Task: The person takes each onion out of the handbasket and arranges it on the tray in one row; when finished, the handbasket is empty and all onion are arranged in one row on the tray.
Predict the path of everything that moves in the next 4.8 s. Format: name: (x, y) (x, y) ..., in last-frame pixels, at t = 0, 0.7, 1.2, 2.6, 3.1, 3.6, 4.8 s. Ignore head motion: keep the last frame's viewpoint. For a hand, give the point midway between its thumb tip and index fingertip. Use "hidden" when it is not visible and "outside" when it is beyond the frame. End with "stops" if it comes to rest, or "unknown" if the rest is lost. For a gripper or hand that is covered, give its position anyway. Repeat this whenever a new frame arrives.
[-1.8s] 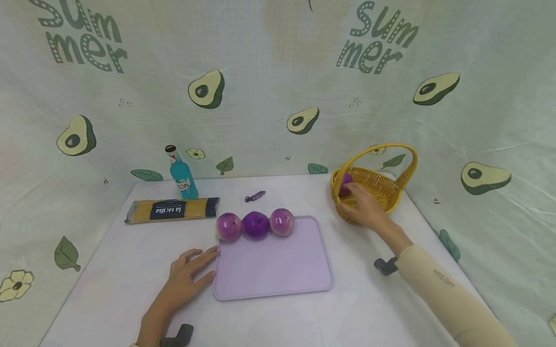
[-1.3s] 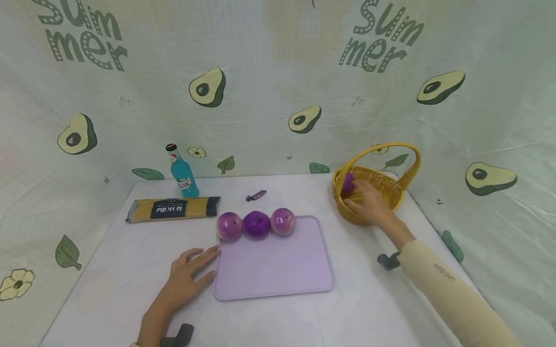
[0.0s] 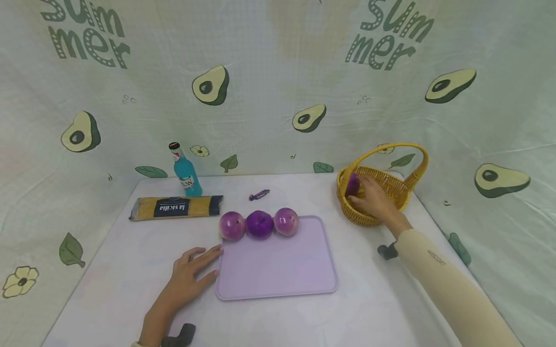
purple onion: (352, 184) (352, 184) (352, 183) (355, 184) (358, 186) (359, 188) (362, 191)

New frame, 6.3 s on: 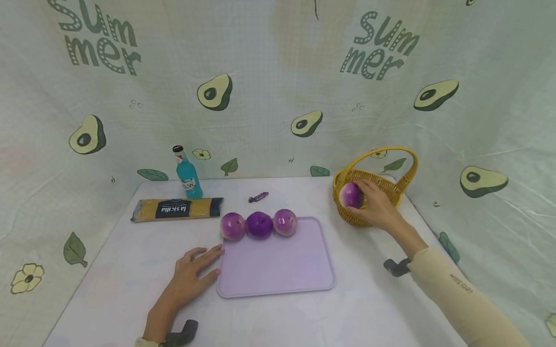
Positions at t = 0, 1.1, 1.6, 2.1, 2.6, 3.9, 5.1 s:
purple onion: (351, 196) (345, 198) (342, 199) (339, 201) (336, 202) (332, 205) (326, 209)
right hand: (355, 197) (348, 200) (345, 201) (342, 202) (338, 203) (333, 206) (328, 210)

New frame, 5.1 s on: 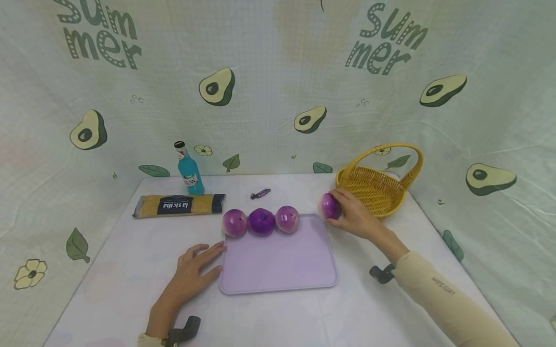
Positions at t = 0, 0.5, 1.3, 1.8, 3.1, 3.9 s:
purple onion: (329, 206) (327, 208) (324, 210) (322, 212) (316, 216) (313, 217)
right hand: (332, 208) (329, 210) (325, 213) (323, 214) (316, 218) (314, 219)

